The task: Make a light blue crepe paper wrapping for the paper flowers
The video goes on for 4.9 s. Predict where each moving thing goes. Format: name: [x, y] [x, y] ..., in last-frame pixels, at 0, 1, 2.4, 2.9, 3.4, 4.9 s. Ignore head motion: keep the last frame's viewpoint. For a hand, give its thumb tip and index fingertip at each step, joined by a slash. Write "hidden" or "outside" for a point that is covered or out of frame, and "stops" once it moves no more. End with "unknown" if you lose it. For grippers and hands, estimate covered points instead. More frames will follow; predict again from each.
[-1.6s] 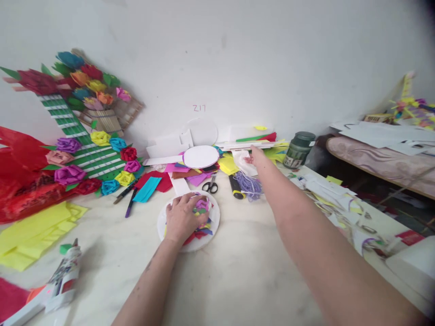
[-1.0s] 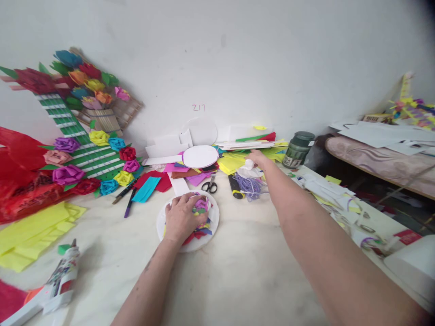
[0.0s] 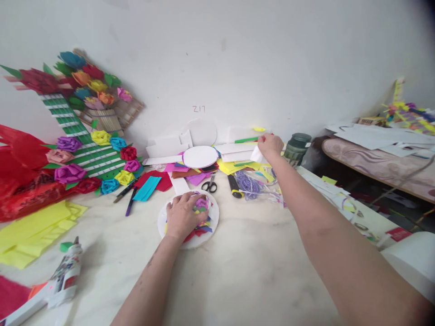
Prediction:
white crepe paper piece: [257, 155] [168, 160] [170, 165] stops
right hand: [261, 137]/[262, 140] [183, 162]/[181, 161] unknown

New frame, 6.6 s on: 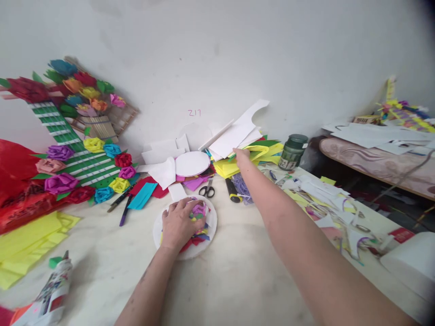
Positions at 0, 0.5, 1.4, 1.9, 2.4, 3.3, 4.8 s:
long yellow crepe paper strip: [226, 167] [226, 167] [226, 167] [229, 168] [231, 165] [234, 163] [219, 196]
stack of white cardboard sheets: [236, 136] [236, 136] [241, 149] [242, 153] stops
right hand: [233, 149]/[236, 149] [233, 149]/[236, 148] [236, 162]/[239, 158] [246, 173]/[241, 168] [240, 160]/[241, 161] [241, 155]/[243, 155] [238, 196]/[232, 193]

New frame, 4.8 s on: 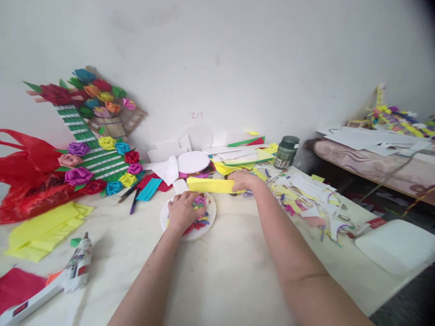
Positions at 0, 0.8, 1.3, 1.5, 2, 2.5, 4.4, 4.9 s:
long yellow crepe paper strip: [217, 186] [225, 147] [216, 153] [219, 158] [222, 149] hidden [207, 173] [209, 175]
right hand: [235, 189]/[230, 187] [234, 155]/[234, 155] [226, 162]/[227, 155] [225, 165]/[225, 153] [229, 154]/[232, 157] unknown

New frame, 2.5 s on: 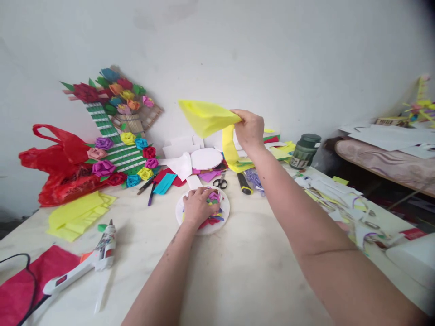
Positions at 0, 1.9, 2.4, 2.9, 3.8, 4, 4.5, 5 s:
long yellow crepe paper strip: hidden [220, 169] [222, 172] [233, 169] [256, 163] [254, 159] [250, 185] [248, 186]

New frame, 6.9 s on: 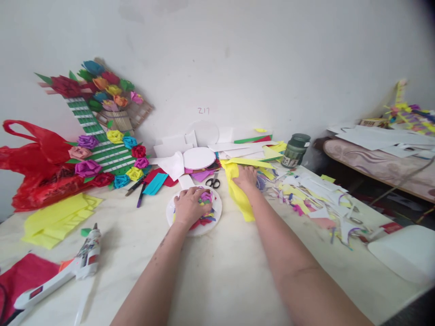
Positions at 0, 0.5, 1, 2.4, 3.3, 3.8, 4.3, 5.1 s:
long yellow crepe paper strip: [235, 187] [234, 189] [233, 184] [230, 190] [236, 192] [226, 196] [202, 202] [204, 195]
right hand: [235, 178]/[239, 168] [235, 175]/[232, 161] [230, 175]/[228, 170] [231, 175]/[224, 173] [235, 169]/[226, 173] [223, 169]/[215, 170] [178, 176]/[182, 179] [195, 164]/[189, 174]

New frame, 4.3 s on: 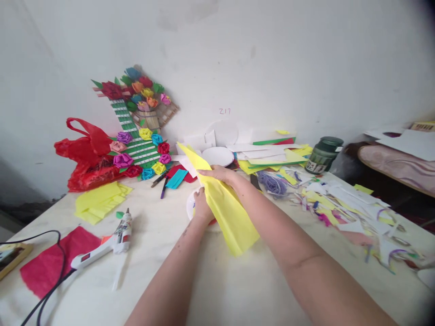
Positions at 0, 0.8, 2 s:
right hand: [201, 172]/[203, 176] [217, 162]/[209, 171] [217, 170]/[218, 172]

